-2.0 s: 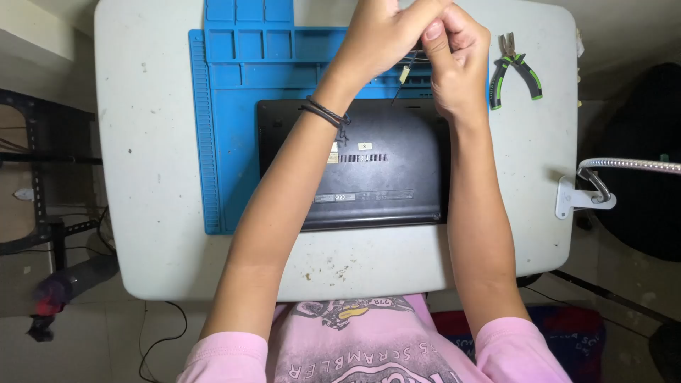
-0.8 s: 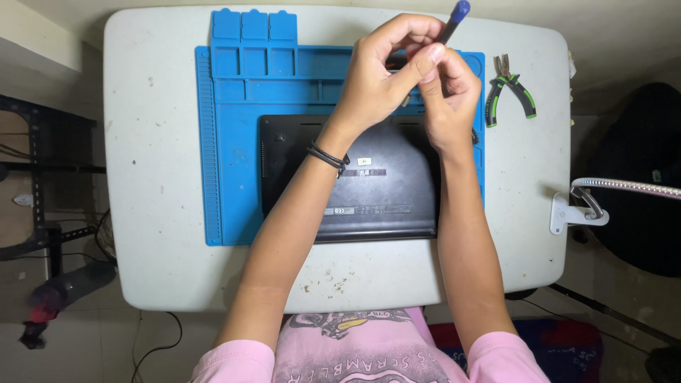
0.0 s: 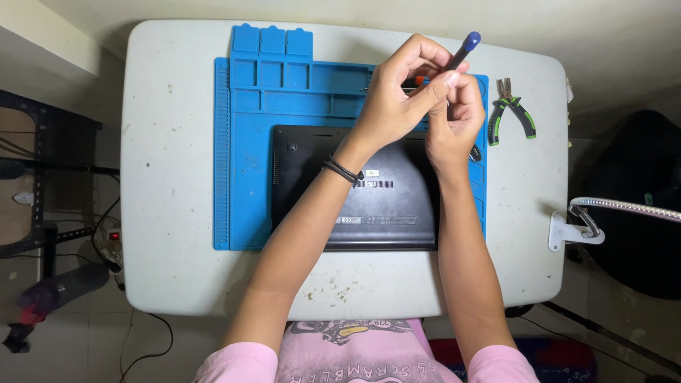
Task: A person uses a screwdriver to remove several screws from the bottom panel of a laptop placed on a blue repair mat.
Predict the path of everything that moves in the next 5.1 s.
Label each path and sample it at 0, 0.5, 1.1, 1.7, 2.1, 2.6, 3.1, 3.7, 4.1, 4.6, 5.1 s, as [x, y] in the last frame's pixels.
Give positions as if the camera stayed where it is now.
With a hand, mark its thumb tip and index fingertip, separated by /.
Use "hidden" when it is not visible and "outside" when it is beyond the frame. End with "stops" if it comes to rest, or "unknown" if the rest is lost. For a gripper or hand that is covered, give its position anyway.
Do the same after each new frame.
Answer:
black precision screwdriver with blue cap: [443, 81] [443, 83] [445, 85] [450, 80] [446, 80] [446, 82] [443, 83] [463, 85] [485, 87] [450, 94] [383, 94]
left hand: [453, 74]/[448, 70] [449, 76]/[452, 61] [454, 77]/[463, 54] [450, 73]/[461, 60] [451, 71]/[465, 55] [426, 72]/[433, 57] [419, 116]/[403, 129] [395, 132]/[414, 122] [386, 121]/[390, 124] [409, 122]/[416, 118] [294, 104]/[312, 100]
right hand: [435, 88]/[439, 87] [442, 90]/[437, 84] [438, 89]/[440, 92] [448, 88]/[444, 74] [440, 88]/[438, 66] [447, 84]/[449, 55] [447, 86]/[433, 79] [459, 77]/[452, 63] [490, 74]/[478, 64] [444, 90]/[452, 63] [392, 80]/[389, 76]

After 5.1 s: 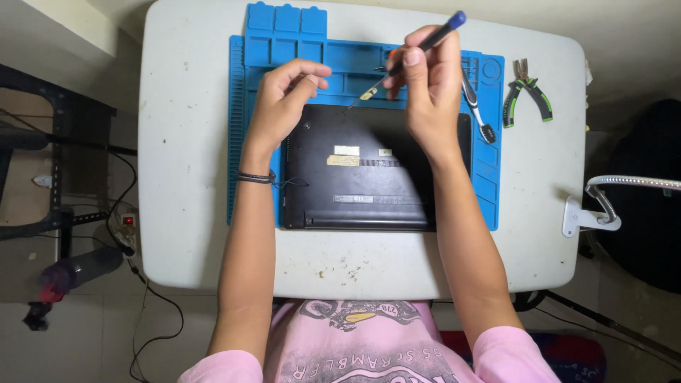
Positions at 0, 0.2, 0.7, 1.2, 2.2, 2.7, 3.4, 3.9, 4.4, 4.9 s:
black precision screwdriver with blue cap: [402, 64] [391, 61] [389, 60] [376, 56] [383, 69] [377, 57] [374, 56] [366, 44] stops
left hand: [311, 78]/[329, 76] [317, 87]/[331, 83] [357, 82]/[368, 72] [372, 68]/[380, 83] [381, 86]/[377, 89] [380, 78]/[373, 85] [373, 66]/[371, 64] [362, 51]/[373, 57] [369, 56]/[370, 55] [379, 48]/[355, 65]
right hand: [412, 49]/[409, 46] [403, 44]/[400, 46] [394, 45]/[389, 46] [381, 40]/[365, 34] [475, 73]/[464, 86] [385, 37]/[392, 41] [391, 34]/[368, 51] [375, 7]/[351, 14] [383, 7]/[357, 7] [369, 16]/[381, 18]

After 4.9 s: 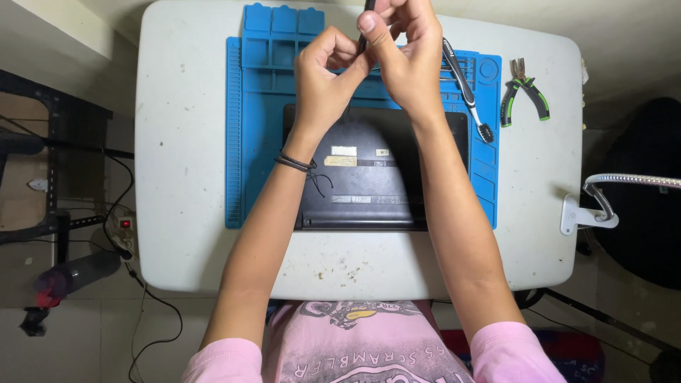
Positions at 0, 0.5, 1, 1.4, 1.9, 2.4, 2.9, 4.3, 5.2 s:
black precision screwdriver with blue cap: [362, 45] [342, 43] [368, 40] [375, 42] [429, 52] [428, 61] [414, 65] [300, 50] [289, 41]
left hand: [375, 48]/[352, 66] [348, 70]/[348, 81] [367, 44]/[376, 46] [375, 47]/[373, 46] [353, 112]/[356, 112] [355, 114]/[354, 115] [371, 99]/[369, 104] [296, 57]/[310, 71] [301, 47]/[291, 58]
right hand: [365, 16]/[377, 18] [329, 50]/[345, 27] [377, 14]/[368, 19] [376, 10]/[380, 8] [467, 14]/[460, 14] [466, 30]/[459, 24] [441, 42]/[434, 33] [302, 22]/[301, 38] unknown

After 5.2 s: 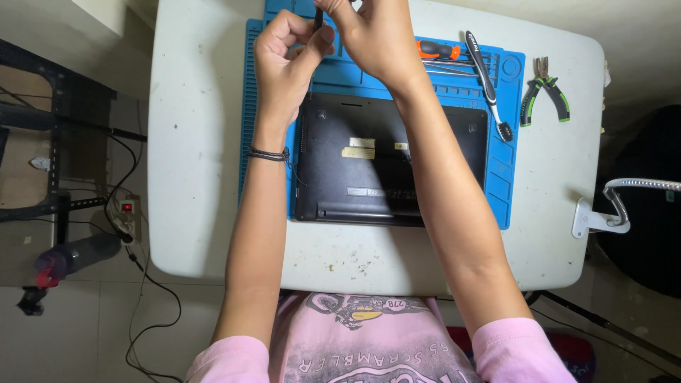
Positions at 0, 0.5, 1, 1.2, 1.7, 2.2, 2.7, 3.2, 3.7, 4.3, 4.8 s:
black precision screwdriver with blue cap: [318, 23] [326, 23] [330, 22] [335, 21] [331, 16] [324, 14] [320, 18] [349, 28] [440, 44] [467, 61] [575, 75]
left hand: [330, 31]/[318, 42] [327, 26]/[336, 25] [340, 27]/[327, 33] [334, 27]/[340, 28] [336, 24]/[330, 28] [322, 19]/[330, 22] [330, 25]/[315, 39] [294, 47]/[308, 41] [348, 92]/[354, 100] [422, 107]/[428, 78] [425, 155]/[427, 114]

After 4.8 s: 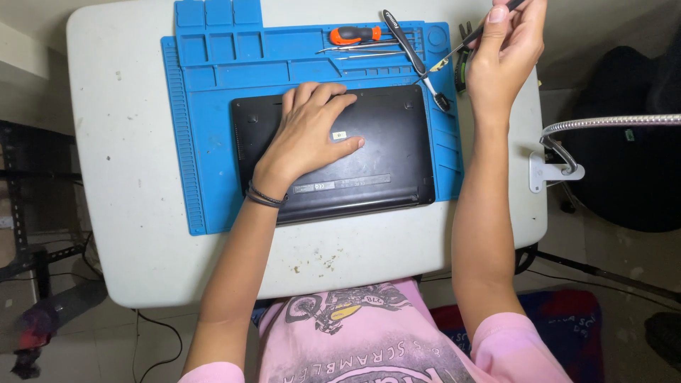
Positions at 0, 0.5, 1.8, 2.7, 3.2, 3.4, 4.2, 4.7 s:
black precision screwdriver with blue cap: [476, 34] [483, 34] [454, 20] [464, 19] stops
left hand: [361, 141]/[355, 100] [362, 139]/[356, 101] [453, 31]/[450, 30] [459, 34]/[458, 32] [462, 33]/[465, 28] [461, 33]/[462, 29] [462, 36]/[465, 34] [455, 36]/[457, 33]
right hand: [503, 7]/[497, 11] [507, 10]/[497, 11] outside/[460, 12] outside outside/[472, 2] outside outside outside

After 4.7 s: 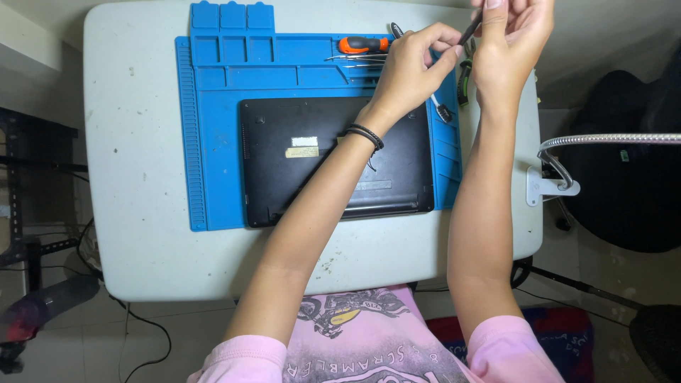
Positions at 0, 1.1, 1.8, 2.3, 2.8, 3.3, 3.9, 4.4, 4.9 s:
black precision screwdriver with blue cap: [469, 32] [468, 27] [477, 30] [428, 28] [355, 50] [347, 56] [351, 59] [332, 77] [321, 227]
left hand: [459, 48]/[461, 45] [466, 40]/[467, 42] [403, 95]/[401, 99] [340, 82]/[350, 92] [322, 93]/[317, 112] [307, 99]/[319, 98] [309, 89]/[310, 88] [298, 91]/[300, 91] [286, 92]/[288, 92]
right hand: outside outside outside outside [379, 10]/[393, 15] [370, 17]/[387, 24] [375, 24]/[390, 23] [352, 46]/[364, 45] [340, 219]/[347, 218]

